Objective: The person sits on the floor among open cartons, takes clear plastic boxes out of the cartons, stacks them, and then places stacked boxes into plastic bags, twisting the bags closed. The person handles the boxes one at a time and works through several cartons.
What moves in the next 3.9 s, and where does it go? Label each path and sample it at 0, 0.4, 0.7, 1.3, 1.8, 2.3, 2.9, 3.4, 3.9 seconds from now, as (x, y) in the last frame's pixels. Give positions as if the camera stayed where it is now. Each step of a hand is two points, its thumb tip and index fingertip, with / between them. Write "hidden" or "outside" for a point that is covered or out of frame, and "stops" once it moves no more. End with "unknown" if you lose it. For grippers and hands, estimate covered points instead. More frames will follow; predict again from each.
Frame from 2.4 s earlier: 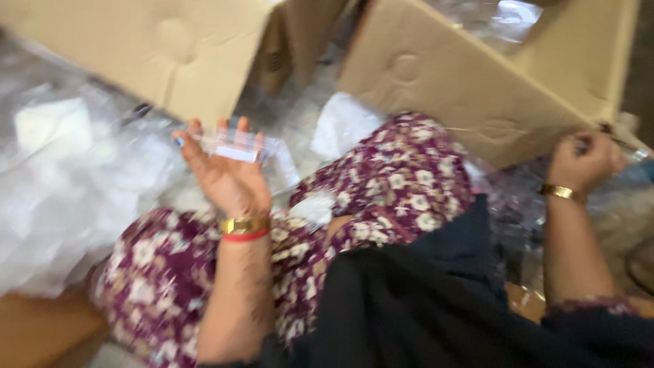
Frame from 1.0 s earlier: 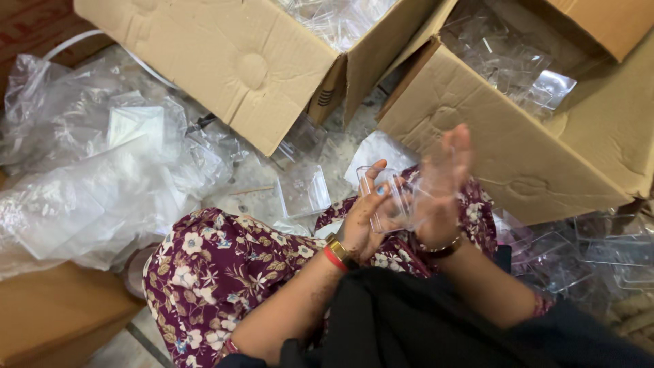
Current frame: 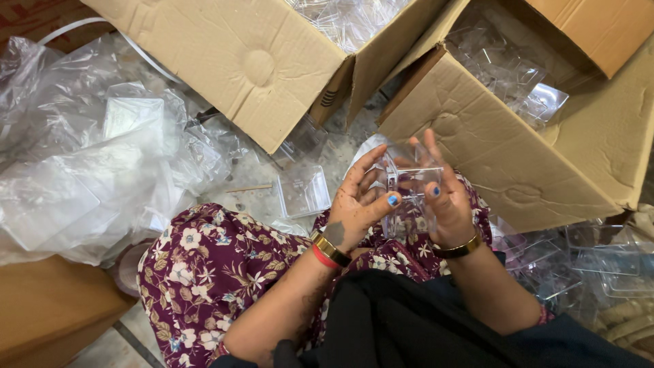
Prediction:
clear plastic lid: (390, 189) (392, 191) (397, 191) (369, 162) (312, 179) stops
clear plastic box: (417, 186) (415, 188) (410, 191) (380, 177) (313, 186) stops
clear plastic lid: hidden hidden hidden hidden hidden hidden hidden (373, 217) (346, 249)
left hand: (397, 199)/(383, 148) (394, 201)/(388, 153) (393, 200)/(387, 152) (337, 161)/(359, 147) (297, 129)/(264, 116) (224, 131)/(218, 123) unknown
right hand: (434, 187)/(427, 137) (432, 190)/(423, 137) (422, 191)/(421, 138) (373, 209)/(409, 156) (359, 184)/(353, 178) (332, 154)/(328, 145) (339, 163)/(335, 159) (416, 215)/(409, 204) (496, 170)/(503, 159)

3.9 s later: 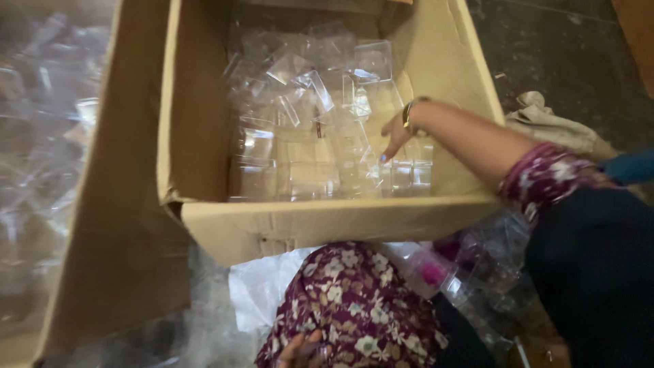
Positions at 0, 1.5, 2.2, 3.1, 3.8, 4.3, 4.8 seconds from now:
clear plastic lid: (312, 354) outside (317, 356) (308, 334) outside outside outside
clear plastic box: (393, 174) (370, 199) (446, 74) (327, 228) (334, 357) outside outside
left hand: (286, 360)/(297, 325) outside/(307, 344) outside/(319, 332) (259, 329)/(277, 296) outside/(260, 352) outside outside
right hand: (383, 164)/(384, 137) (380, 190)/(362, 185) (450, 80)/(434, 66) (345, 202)/(339, 174) (375, 331)/(331, 296) outside/(312, 320) outside/(322, 316)

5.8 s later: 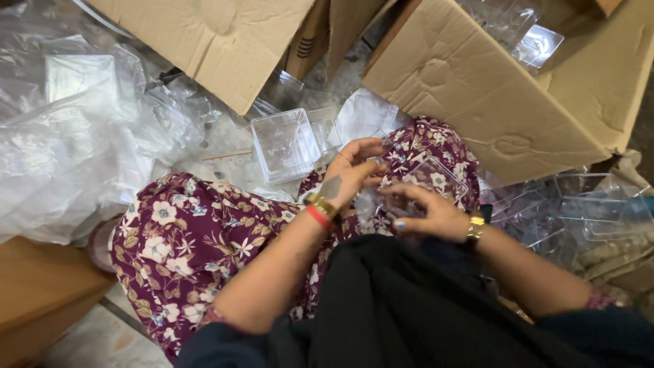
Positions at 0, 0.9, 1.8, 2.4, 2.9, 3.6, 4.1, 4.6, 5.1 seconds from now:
clear plastic lid: (372, 189) (383, 174) (385, 161) (388, 149) (399, 155) (399, 139) (366, 131) (286, 128) (294, 130)
clear plastic box: (429, 189) outside outside (612, 189) (612, 189) (612, 189) (612, 189) hidden hidden
clear plastic box: (325, 128) (325, 128) (330, 141) (443, 119) (426, 146) (401, 149) (370, 141) (288, 137) (296, 138)
left hand: (378, 167)/(381, 144) (377, 200)/(377, 172) (406, 222)/(396, 175) (392, 156)/(373, 126) (411, 174)/(375, 122) (389, 153)/(374, 113) (356, 120)/(325, 107) (280, 122)/(244, 96) (292, 97)/(257, 66)
right hand: (400, 225)/(388, 192) outside (334, 170)/(327, 130) (493, 134)/(453, 141) (450, 180)/(446, 140) (415, 189)/(423, 149) (386, 154)/(389, 119) (323, 114)/(320, 109) (331, 119)/(345, 86)

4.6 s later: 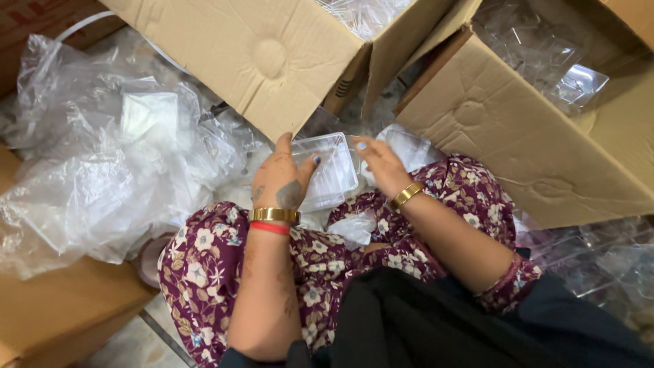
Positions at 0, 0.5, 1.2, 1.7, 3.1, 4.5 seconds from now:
clear plastic box: hidden hidden (304, 128) (289, 122) (325, 130) (402, 199)
clear plastic lid: hidden hidden hidden hidden (416, 158) (429, 201)
left hand: (315, 157)/(284, 132) (329, 138)/(300, 110) (233, 169)/(258, 104) (225, 172)/(246, 102) (281, 135)/(290, 92) (419, 233)/(422, 160)
right hand: (355, 149)/(353, 143) (362, 152)/(377, 122) (391, 160)/(400, 134) (315, 144)/(309, 119) (423, 138)/(415, 137) (434, 233)/(441, 170)

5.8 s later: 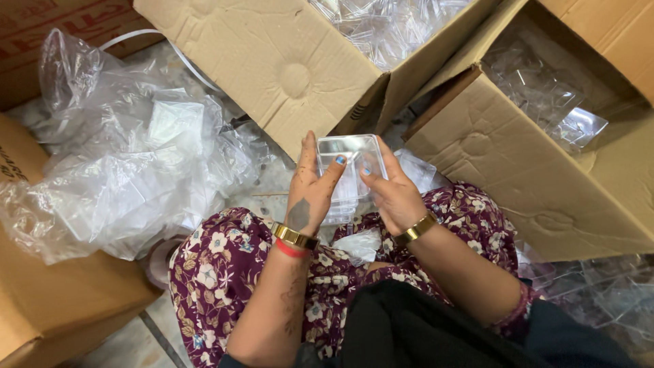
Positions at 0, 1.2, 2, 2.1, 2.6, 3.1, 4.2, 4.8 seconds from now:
clear plastic lid: hidden hidden (407, 226) (397, 226) (362, 252) (347, 264) hidden (396, 222)
clear plastic box: hidden hidden hidden hidden hidden hidden (529, 180) (431, 199)
clear plastic box: hidden hidden hidden hidden hidden hidden (606, 270) (448, 248)
left hand: (340, 159)/(307, 131) (270, 149)/(267, 136) (428, 246)/(377, 184) (422, 246)/(386, 186) (376, 266)/(377, 243) (360, 261)/(353, 246) (400, 246)/(402, 216) (410, 235)/(394, 201)
right hand: (365, 174)/(371, 139) (343, 230)/(345, 193) (448, 274)/(441, 260) (512, 247)/(502, 239) (505, 155)/(502, 138) (472, 158)/(478, 129) (582, 175)/(600, 154) (441, 190)/(460, 176)

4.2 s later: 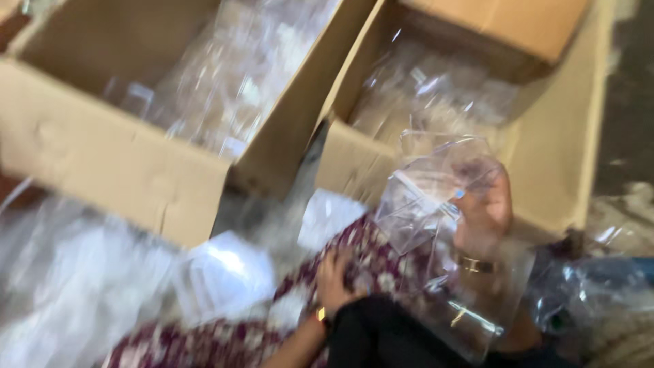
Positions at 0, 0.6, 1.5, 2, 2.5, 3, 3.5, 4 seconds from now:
clear plastic lid: hidden (325, 270) (305, 253) (326, 272) (334, 272) (290, 289) (277, 288) (330, 311)
clear plastic box: (424, 199) (362, 227) (434, 208) (417, 247) (428, 237) (566, 271) (591, 282) hidden
clear plastic box: (475, 302) (351, 304) stops
left hand: (353, 278)/(346, 248) (338, 281)/(321, 248) (307, 243)/(303, 230) (317, 255)/(310, 231) (331, 276)/(326, 239) (289, 282)/(280, 252) (277, 283)/(266, 257) (342, 322)/(326, 286)
right hand: (463, 187)/(474, 160) (364, 220)/(378, 200) (463, 217)/(463, 196) (404, 283)/(410, 250) (474, 222)/(416, 212) (542, 272)/(567, 247) (611, 264)/outside unknown

